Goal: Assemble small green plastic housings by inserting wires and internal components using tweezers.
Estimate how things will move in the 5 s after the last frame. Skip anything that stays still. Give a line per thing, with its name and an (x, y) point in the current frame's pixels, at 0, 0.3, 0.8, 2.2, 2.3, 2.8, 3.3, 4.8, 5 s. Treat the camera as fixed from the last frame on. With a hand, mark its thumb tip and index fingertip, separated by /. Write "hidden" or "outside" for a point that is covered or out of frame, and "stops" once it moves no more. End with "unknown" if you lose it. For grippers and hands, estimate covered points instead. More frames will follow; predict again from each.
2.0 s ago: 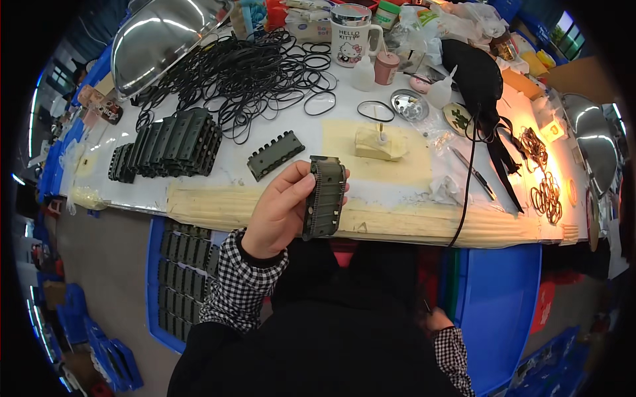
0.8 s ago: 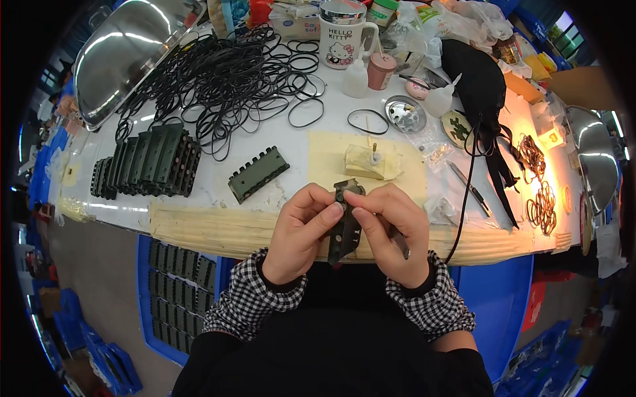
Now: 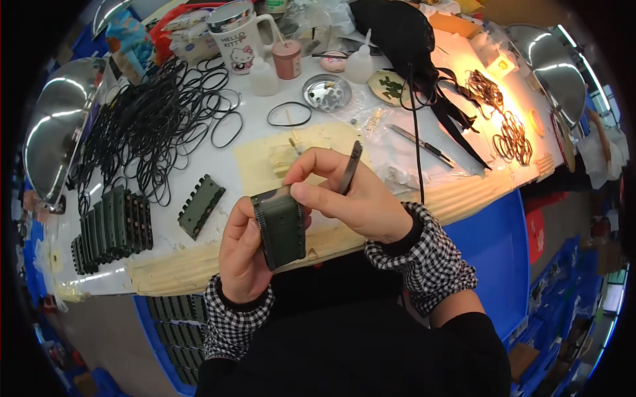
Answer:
green toy tank hull with tracks: (280, 228) (282, 232) (265, 220) (257, 218) (256, 218) (257, 219) (268, 223) (267, 234) (270, 232)
metal tweezers: (349, 173) (340, 177) (387, 196) hidden hidden hidden (402, 228) (331, 244) (325, 254)
left hand: (249, 220)/(271, 194) (253, 224)/(269, 204) (235, 212)/(260, 185) (229, 211)/(245, 190) (228, 213)/(246, 186) (227, 211)/(247, 185) (244, 218)/(260, 207) (265, 219)/(267, 213) (267, 219)/(269, 214)
right hand: (294, 200)/(292, 190) (291, 202)/(291, 194) (336, 173)/(333, 163) (500, 99)/(501, 98) (511, 105)/(514, 104) (508, 127)/(516, 119) (342, 207)/(336, 187) (283, 219)/(268, 203) (286, 219)/(271, 203)

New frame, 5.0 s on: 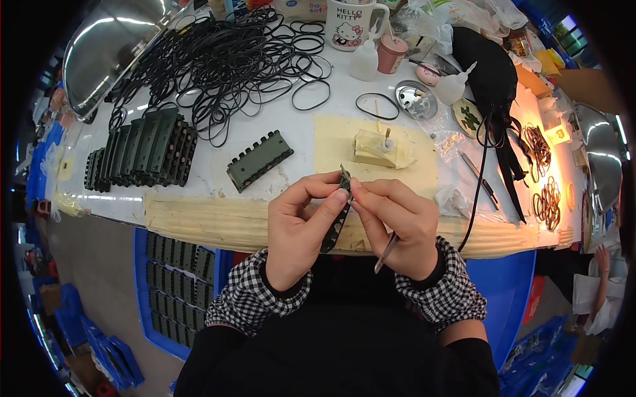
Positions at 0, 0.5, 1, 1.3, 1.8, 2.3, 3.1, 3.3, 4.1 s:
green toy tank hull with tracks: (338, 210) (350, 211) (348, 213) (346, 215) (345, 215) (350, 206) (349, 208) (350, 208) (344, 203)
metal tweezers: (388, 249) (434, 226) (419, 209) (415, 212) (411, 229) (440, 195) (436, 191) (438, 185) (461, 182)
thin glue applicator stick: (388, 135) (388, 135) (388, 135) (388, 135) (388, 135) (388, 135) (388, 135) (388, 135) (407, 150)
left hand: (338, 197)/(341, 192) (340, 195)/(334, 162) (343, 200)/(336, 167) (343, 201)/(337, 166) (342, 197)/(341, 163) (329, 180)/(356, 162) (326, 183)/(352, 162) (327, 182)/(354, 161) (347, 193)/(352, 162)
right hand: (358, 203)/(354, 183) (474, 235)/(395, 202) (374, 207)/(380, 189) (367, 206)/(373, 191) (364, 209)/(372, 192) (413, 179)/(410, 170) (412, 173)/(408, 168) (409, 166)/(411, 161) (415, 143)/(424, 143)

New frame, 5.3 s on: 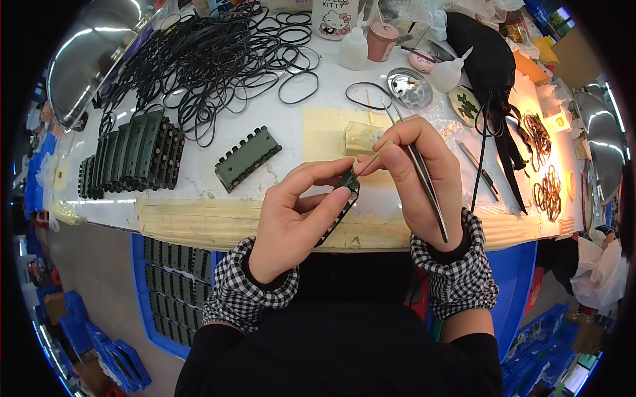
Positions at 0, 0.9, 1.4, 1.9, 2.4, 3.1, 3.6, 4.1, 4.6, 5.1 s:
green toy tank hull with tracks: (340, 205) (331, 201) (335, 207) (334, 212) (345, 212) (344, 211) (331, 215) (328, 214) (331, 205) (345, 211)
metal tweezers: (417, 169) (425, 160) (415, 194) (416, 204) (413, 214) (412, 216) (424, 202) (419, 199) (412, 216) (414, 177)
thin glue applicator stick: (371, 161) (379, 126) stops
left hand: (343, 194)/(349, 163) (331, 184)/(326, 146) (337, 190)/(332, 150) (336, 193)/(335, 155) (344, 193)/(340, 152) (340, 192)/(336, 155) (336, 198)/(334, 150) (335, 200)/(329, 147) (328, 187)/(329, 161) (310, 175)/(343, 176)
right hand: (381, 149)/(380, 151) (393, 131)/(409, 105) (368, 197)/(363, 170) (364, 200)/(361, 182) (364, 209)/(365, 184) (364, 208)/(365, 185) (377, 207)/(380, 182) (373, 204)/(375, 182) (374, 217)/(377, 190) (381, 171)/(374, 157)

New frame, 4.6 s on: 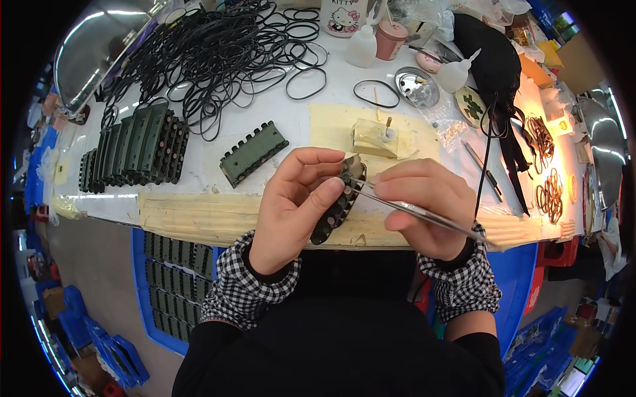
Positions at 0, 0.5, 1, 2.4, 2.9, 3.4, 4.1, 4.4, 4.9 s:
green toy tank hull with tracks: (339, 201) (354, 208) (361, 187) (319, 187) (305, 182) (314, 192) (315, 192) (323, 184) (373, 206)
metal tweezers: (422, 213) (424, 175) (435, 172) (445, 202) (384, 213) (379, 220) (406, 207) (399, 212) (450, 166)
left hand: (337, 182)/(338, 157) (320, 170)/(352, 173) (351, 210)/(355, 165) (301, 197)/(290, 159) (310, 188)/(314, 172) (318, 196)/(325, 179) (322, 186)/(317, 148) (305, 159)/(311, 130) (346, 232)/(352, 197)
right hand: (386, 214)/(388, 187) (392, 168)/(384, 154) (386, 155)/(391, 129) (407, 201)/(408, 181) (354, 196)/(346, 173) (354, 207)/(342, 180) (366, 204)/(372, 180) (354, 214)/(375, 198) (394, 159)/(419, 147)

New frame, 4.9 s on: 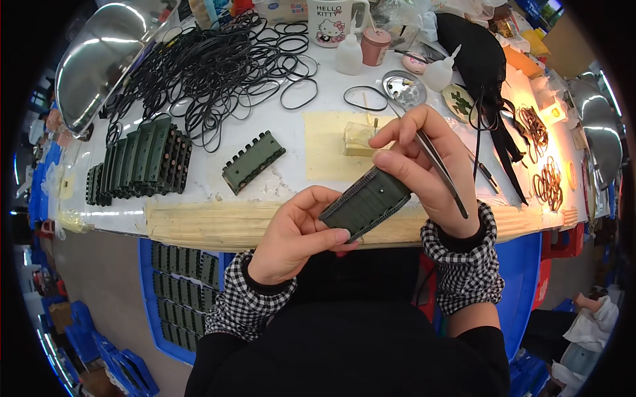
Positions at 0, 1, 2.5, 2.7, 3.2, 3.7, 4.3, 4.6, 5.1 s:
green toy tank hull with tracks: (366, 203) (332, 182) hidden hidden (251, 169) (137, 167) (155, 148) (148, 149) (159, 152)
metal tweezers: (433, 159) (426, 181) (424, 187) (424, 187) (436, 186) (442, 188) stops
left hand: (343, 231)/(347, 198) (341, 217)/(335, 184) unknown
right hand: (380, 157)/(402, 143) (381, 156)/(396, 160) (378, 168)/(396, 171) (378, 168)/(395, 172) (396, 168)/(417, 172) (406, 171)/(425, 173) (408, 174)/(427, 176) stops

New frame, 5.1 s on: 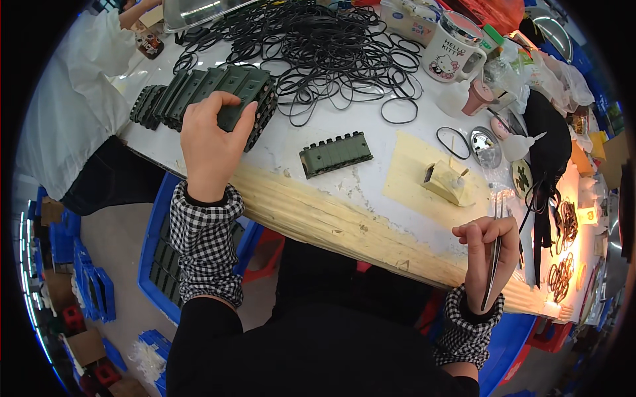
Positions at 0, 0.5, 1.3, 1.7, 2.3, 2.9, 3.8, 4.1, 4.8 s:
green toy tank hull without tracks: (336, 155) (341, 150) (316, 163) (356, 201) (428, 264) (413, 263) (410, 264) (409, 264) (395, 243)
metal tweezers: (494, 253) (483, 271) hidden hidden (533, 276) (502, 265) (498, 266) (485, 275) (492, 256)
black rubber track loop: hidden hidden hidden (563, 274) (498, 243) (460, 236) (456, 237) (449, 245) (444, 232)
left hand: (248, 107)/(231, 100) (333, 164)/(331, 122) (301, 174)/(300, 145) (343, 202)/(336, 167) (427, 271)/(452, 252) (410, 268)/(435, 246) (405, 268)/(434, 248) (405, 271)/(434, 247) (393, 241)/(419, 210)
right hand: (470, 227)/(485, 237) (501, 277)/(468, 225) (570, 273)/(571, 275) (568, 273)/(570, 272) (518, 239)/(519, 237) (479, 234)/(480, 227) (472, 233)/(472, 228) (462, 246)/(467, 234) (466, 237)/(468, 227)

